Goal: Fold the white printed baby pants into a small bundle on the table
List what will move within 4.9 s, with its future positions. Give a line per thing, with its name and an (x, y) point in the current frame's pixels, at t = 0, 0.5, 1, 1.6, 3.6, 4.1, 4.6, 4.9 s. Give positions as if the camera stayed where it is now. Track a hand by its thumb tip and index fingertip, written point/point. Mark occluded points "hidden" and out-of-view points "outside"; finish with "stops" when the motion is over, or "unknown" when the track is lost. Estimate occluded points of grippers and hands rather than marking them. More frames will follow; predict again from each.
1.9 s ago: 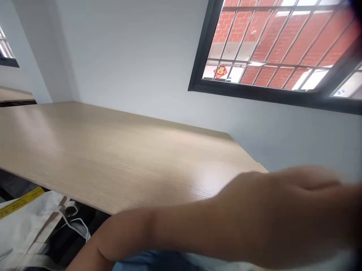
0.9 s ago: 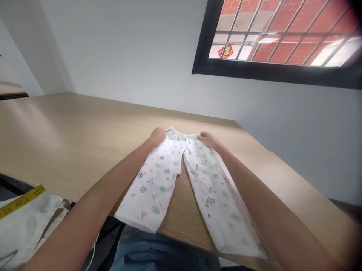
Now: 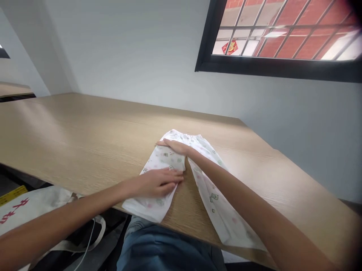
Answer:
white printed baby pants: (180, 163) (180, 163) (180, 163) (180, 163) (180, 163) (180, 163) (186, 172) (188, 174)
left hand: (175, 186)/(186, 181) (164, 227)/(181, 218) (223, 164)/(221, 163) outside/(273, 252) (192, 159)/(193, 159) (171, 270)/(197, 245) (167, 226)/(184, 222) (168, 209)/(184, 207)
right hand: (163, 141)/(156, 146) (165, 135)/(162, 135) unknown

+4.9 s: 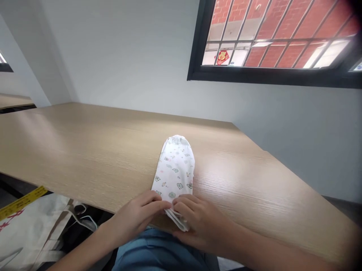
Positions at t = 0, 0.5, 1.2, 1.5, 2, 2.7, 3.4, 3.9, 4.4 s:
white printed baby pants: (175, 175) (176, 194) (176, 175) (175, 177) (175, 177) (179, 199) (180, 174) (179, 176) (180, 177)
left hand: (157, 208)/(171, 205) (154, 230)/(172, 225) (169, 145)/(173, 141) (184, 164)/(194, 165) (173, 150)/(176, 142) (161, 207)/(170, 205) (165, 161)/(162, 152) (161, 167)/(164, 164) (165, 169)/(166, 167)
right hand: (178, 230)/(173, 216) (190, 245)/(179, 231) (182, 148)/(177, 146) (176, 181)/(165, 180) (185, 226)/(165, 217) (200, 245)/(184, 201) (194, 166)/(196, 158) (200, 178)/(193, 170) (194, 181)/(197, 163)

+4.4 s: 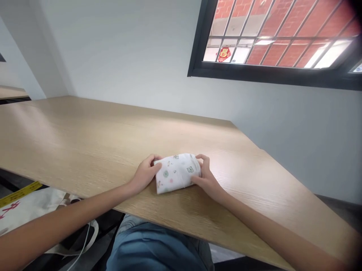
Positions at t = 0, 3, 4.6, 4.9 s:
white printed baby pants: (177, 172) (195, 160) (179, 154) (179, 154)
left hand: (163, 165)/(164, 163) (170, 106)/(163, 113) (148, 186)/(154, 192) (162, 172)/(167, 176)
right hand: (191, 177)/(195, 160) (242, 127)/(237, 132) unknown

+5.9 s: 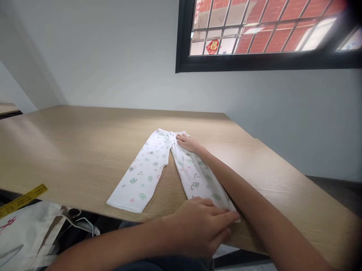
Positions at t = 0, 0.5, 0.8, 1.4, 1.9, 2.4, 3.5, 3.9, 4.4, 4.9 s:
white printed baby pants: (171, 151) (172, 149) (151, 164) (159, 175) (163, 179) (163, 179) (148, 189) (166, 174) (156, 172) (156, 172)
left hand: (231, 233)/(239, 218) (224, 201)/(222, 206) (131, 183)/(127, 193) (138, 209)/(148, 206) (174, 166)/(177, 159) (160, 233)/(177, 219) unknown
right hand: (179, 141)/(175, 138) (191, 138)/(190, 127) (163, 121)/(162, 122) unknown

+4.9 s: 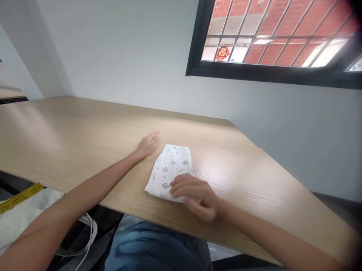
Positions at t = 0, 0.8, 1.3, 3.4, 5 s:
white printed baby pants: (171, 170) (177, 192) (174, 168) (223, 206) (196, 160)
left hand: (159, 136)/(163, 133) (161, 192)/(166, 193) (162, 159)/(161, 158) (208, 218)/(208, 201) (167, 101)/(170, 88)
right hand: (186, 201)/(172, 201) (195, 244)/(177, 193) (190, 167)/(192, 153) (212, 221)/(201, 195) unknown

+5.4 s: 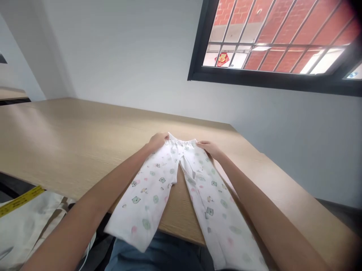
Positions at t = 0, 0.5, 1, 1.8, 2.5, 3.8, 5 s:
white printed baby pants: (181, 160) (179, 159) (179, 159) (179, 159) (185, 157) (159, 177) (178, 189)
left hand: (171, 138)/(169, 137) (170, 158)/(173, 155) (161, 229)/(172, 196) (211, 172)/(210, 168) outside/(257, 258) (131, 200)/(138, 194) (157, 222)/(172, 216)
right hand: (194, 143)/(197, 148) (182, 148)/(178, 146) (163, 145)/(159, 142) (198, 157)/(190, 153) (194, 146)/(192, 145) (168, 145)/(162, 145) (171, 167)/(169, 159)

